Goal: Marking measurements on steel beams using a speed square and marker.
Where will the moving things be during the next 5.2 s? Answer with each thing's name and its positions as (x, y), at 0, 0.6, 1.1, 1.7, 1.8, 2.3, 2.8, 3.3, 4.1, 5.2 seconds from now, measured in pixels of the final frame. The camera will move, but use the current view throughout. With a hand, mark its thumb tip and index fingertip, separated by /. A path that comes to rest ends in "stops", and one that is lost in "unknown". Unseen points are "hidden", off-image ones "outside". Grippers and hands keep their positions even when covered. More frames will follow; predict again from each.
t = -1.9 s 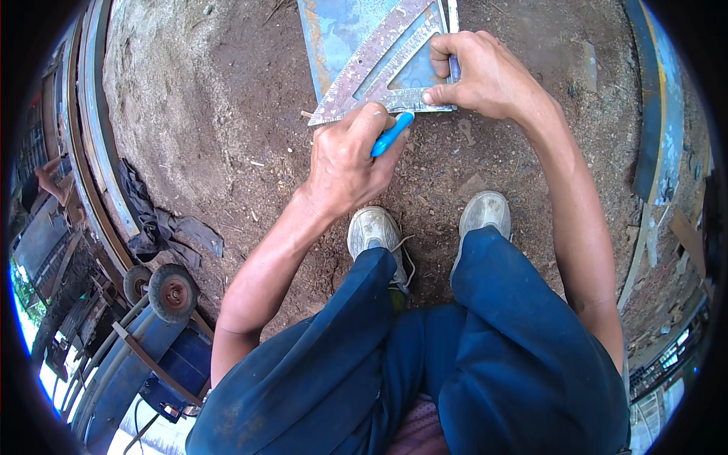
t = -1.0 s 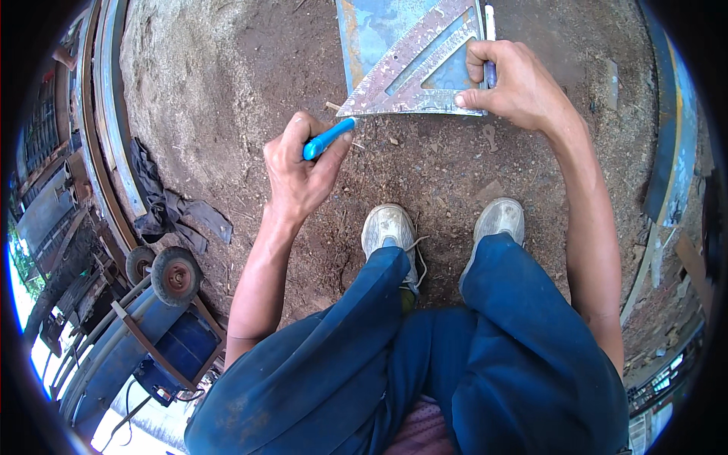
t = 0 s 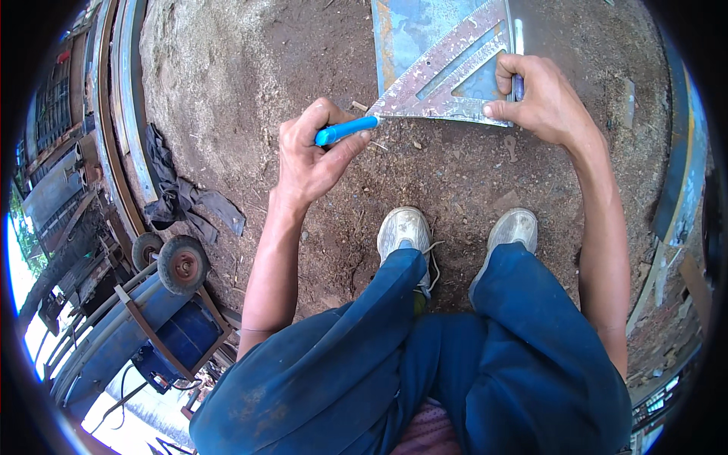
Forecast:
metal speed square: (455, 75) (454, 74) (457, 76) (459, 74) (458, 75) (459, 75) (459, 75) (458, 70) (580, 59) (537, 116)
blue correction pen: (347, 130) (382, 134) (337, 93) (386, 108) (387, 116) (402, 132) (369, 128) (310, 137) (306, 140) (539, 31)
white marker with purple cap: (519, 52) (518, 52) (518, 52) (519, 52) (519, 53) (519, 53) (520, 53) (522, 51) (623, 98) (615, 115)
left hand: (367, 134)/(348, 130) (391, 129)/(375, 129) (362, 92)/(349, 94) (410, 129)/(408, 105) (408, 135)/(409, 111) (416, 137)/(419, 120) (387, 129)/(382, 115) (322, 148)/(317, 136) (316, 150)/(316, 142) (562, 83)/(568, 67)
right hand: (494, 109)/(512, 93) (493, 110)/(511, 92) (495, 112)/(516, 93) (493, 110)/(514, 94) (492, 110)/(513, 94) (493, 111)/(513, 93) (493, 110)/(513, 93) (496, 111)/(515, 92) (596, 101)/(609, 106) (585, 147)/(591, 139)

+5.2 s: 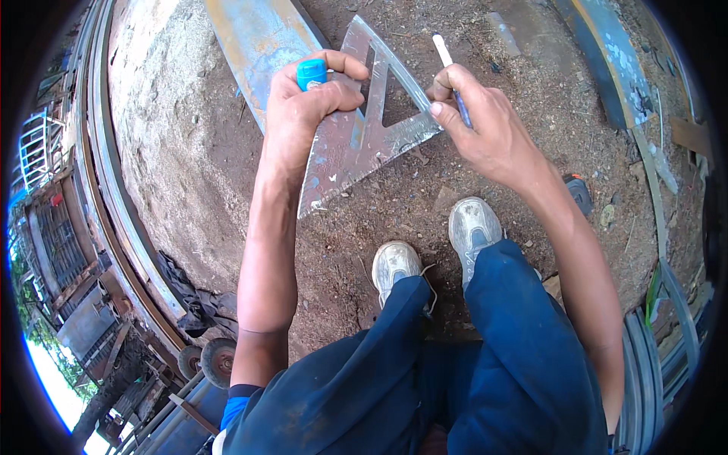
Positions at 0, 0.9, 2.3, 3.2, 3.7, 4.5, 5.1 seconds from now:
metal speed square: (366, 127) (367, 131) (357, 134) (351, 155) (347, 149) stops
blue correction pen: (312, 75) (353, 84) (339, 91) (377, 111) (373, 102) (428, 128) (438, 121)
white marker with purple cap: (448, 64) (418, 101) (398, 113) (401, 117) (405, 77) (464, 100) (447, 90)
left hand: (353, 93)/(360, 73) (355, 103)/(353, 104) (349, 105)/(347, 106) (361, 109)/(366, 107) (361, 107)/(366, 96) (363, 122)/(369, 101) (366, 132)/(364, 112)
right hand: (440, 113)/(444, 102) (411, 132)/(404, 117) (386, 145)/(381, 126) (397, 154)/(390, 136) (383, 107)/(384, 94) (453, 120)/(444, 118) (434, 113)/(434, 112)

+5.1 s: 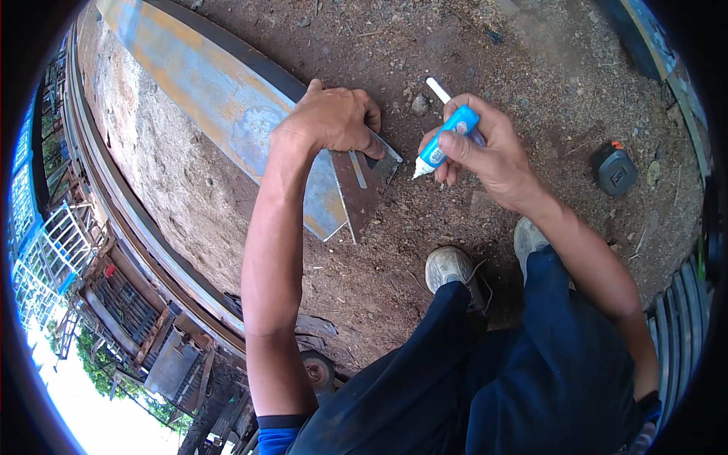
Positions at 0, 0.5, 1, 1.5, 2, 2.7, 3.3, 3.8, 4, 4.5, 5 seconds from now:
blue correction pen: (445, 141) (426, 162) (428, 163) (429, 162) (430, 156) (428, 158) (429, 150) stops
white marker with purple cap: (445, 98) (432, 120) (434, 121) (433, 119) (436, 119) (433, 120) (434, 115) stops
right hand: (437, 139)/(439, 126) (406, 177)/(429, 165) (408, 175)/(429, 165) (408, 175)/(427, 165) (413, 166)/(430, 158) (411, 167)/(427, 159) (413, 160)/(429, 152) stops

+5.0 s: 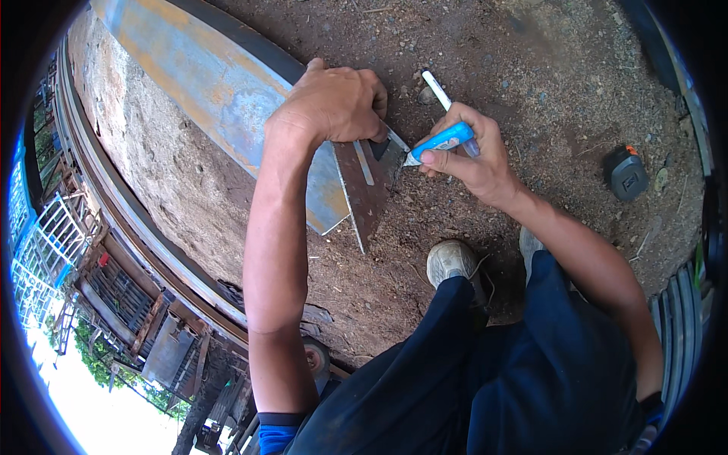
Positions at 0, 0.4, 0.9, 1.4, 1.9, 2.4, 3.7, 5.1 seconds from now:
metal speed square: (370, 174) (370, 175) (368, 173) (354, 153) (335, 152) (346, 122) (263, 131) (251, 130)
blue correction pen: (440, 142) (441, 141) (438, 143) (527, 190) (599, 269) (589, 267) (568, 245) (542, 262)
white marker with purple cap: (445, 101) (447, 100) (443, 99) (547, 134) (628, 236) (617, 229) (567, 169) (537, 193)
left hand: (376, 138)/(368, 119) (374, 137)/(369, 114) (373, 136)/(368, 115) (363, 122)/(366, 110) (356, 118)/(362, 109) (382, 88)/(395, 91) (237, 101)/(229, 84) (268, 235)/(261, 223)
right hand: (423, 154)/(439, 142) (424, 153)/(439, 142) (418, 159)/(436, 147) (508, 197)/(522, 188) (587, 267)/(604, 265) (574, 268)/(593, 264) (555, 231)/(551, 228) (526, 258)/(528, 256)

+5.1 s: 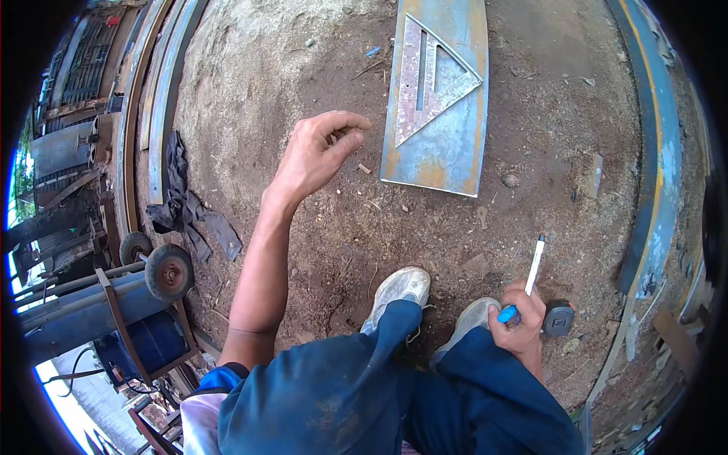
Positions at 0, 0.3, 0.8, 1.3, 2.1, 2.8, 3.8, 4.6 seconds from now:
left hand: (361, 135)/(363, 124) (355, 150)/(358, 141) (357, 152)/(359, 142) (356, 148)/(358, 142) (398, 180)/(389, 172) (388, 178)/(389, 166) (393, 137)/(396, 110) (385, 137)/(389, 127)

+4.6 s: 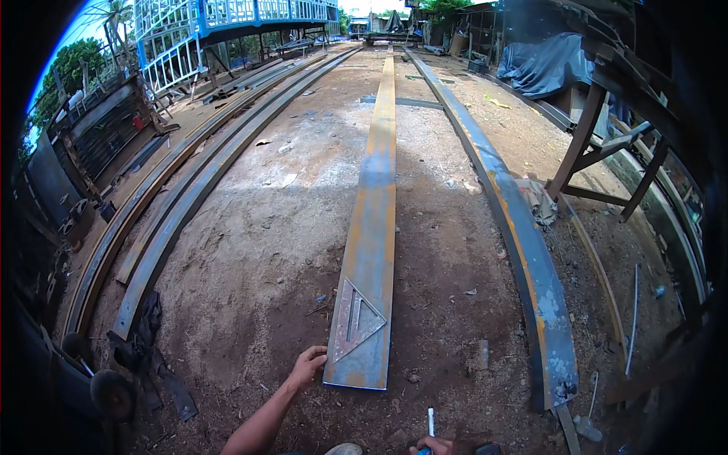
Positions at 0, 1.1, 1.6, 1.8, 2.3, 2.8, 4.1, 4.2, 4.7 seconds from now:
metal speed square: (355, 320) (355, 320) (355, 320) (355, 320) (355, 320) (355, 320) (246, 342) (245, 344) (249, 353)
blue correction pen: (424, 452) (422, 454) (422, 454) (424, 454) (423, 454) (418, 448) outside outside outside
white marker with purple cap: (431, 424) (431, 425) (432, 425) (434, 425) (430, 424) (430, 420) outside outside (508, 439)
left hand: (326, 357)/(329, 351) (323, 356)/(328, 347) (322, 356)/(327, 347) (325, 356)/(330, 349) (330, 359)/(335, 350) (328, 355)/(332, 346) (241, 353)/(237, 348) (240, 358)/(236, 353) (370, 385)/(374, 379)
right hand: (409, 447)/(417, 448) (410, 448)/(417, 450) (410, 448)/(417, 449) (411, 448)/(418, 447) (407, 449)/(416, 449) (408, 447)/(417, 444) outside outside outside/(495, 445)

